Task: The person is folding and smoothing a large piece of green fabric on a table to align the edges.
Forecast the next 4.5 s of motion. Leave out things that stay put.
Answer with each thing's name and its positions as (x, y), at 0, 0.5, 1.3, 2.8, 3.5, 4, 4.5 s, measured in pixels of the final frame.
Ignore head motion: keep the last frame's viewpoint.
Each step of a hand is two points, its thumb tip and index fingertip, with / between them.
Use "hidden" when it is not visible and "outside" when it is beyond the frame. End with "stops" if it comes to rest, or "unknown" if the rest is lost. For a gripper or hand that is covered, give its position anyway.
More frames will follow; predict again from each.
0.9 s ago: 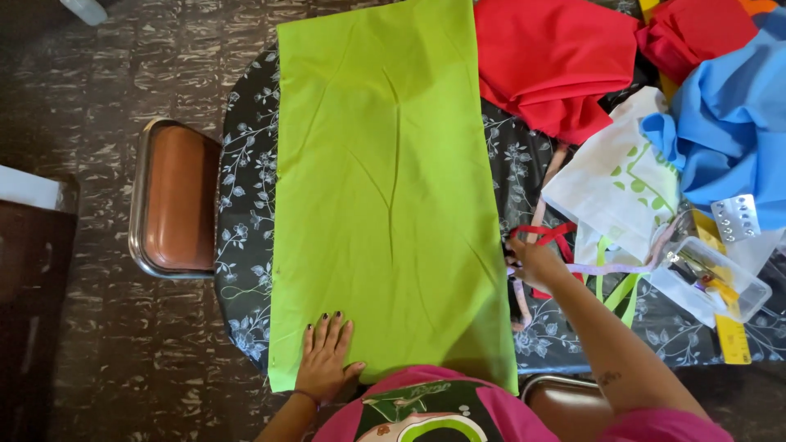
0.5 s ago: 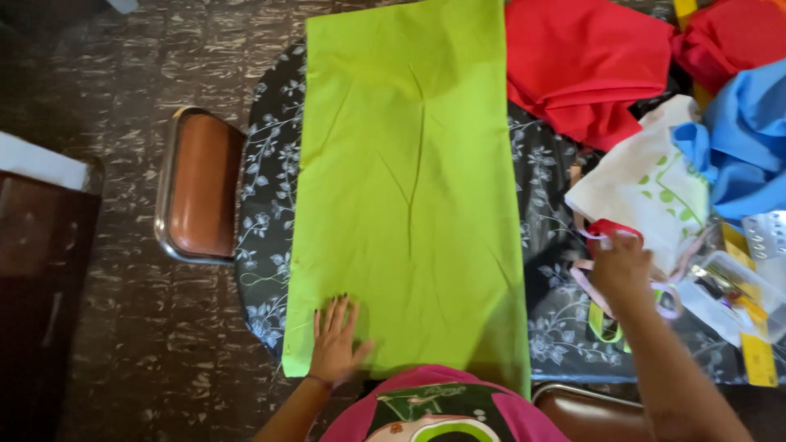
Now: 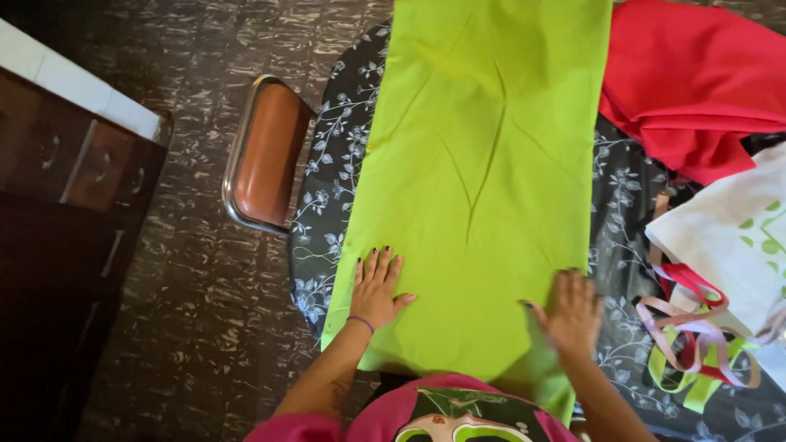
large lime green fabric: (476, 184) (479, 186) (470, 186) (465, 200) stops
left hand: (416, 296)/(400, 258) (362, 213)/(352, 213) (448, 297)/(449, 258) (347, 383)/(344, 335) (346, 380)/(346, 335) (382, 370)/(366, 326) (391, 375)/(362, 336)
right hand: (525, 302)/(559, 272) (576, 238)/(589, 241) (443, 309)/(456, 271) (502, 408)/(539, 378) (512, 416)/(541, 378) (723, 419)/(724, 406) outside

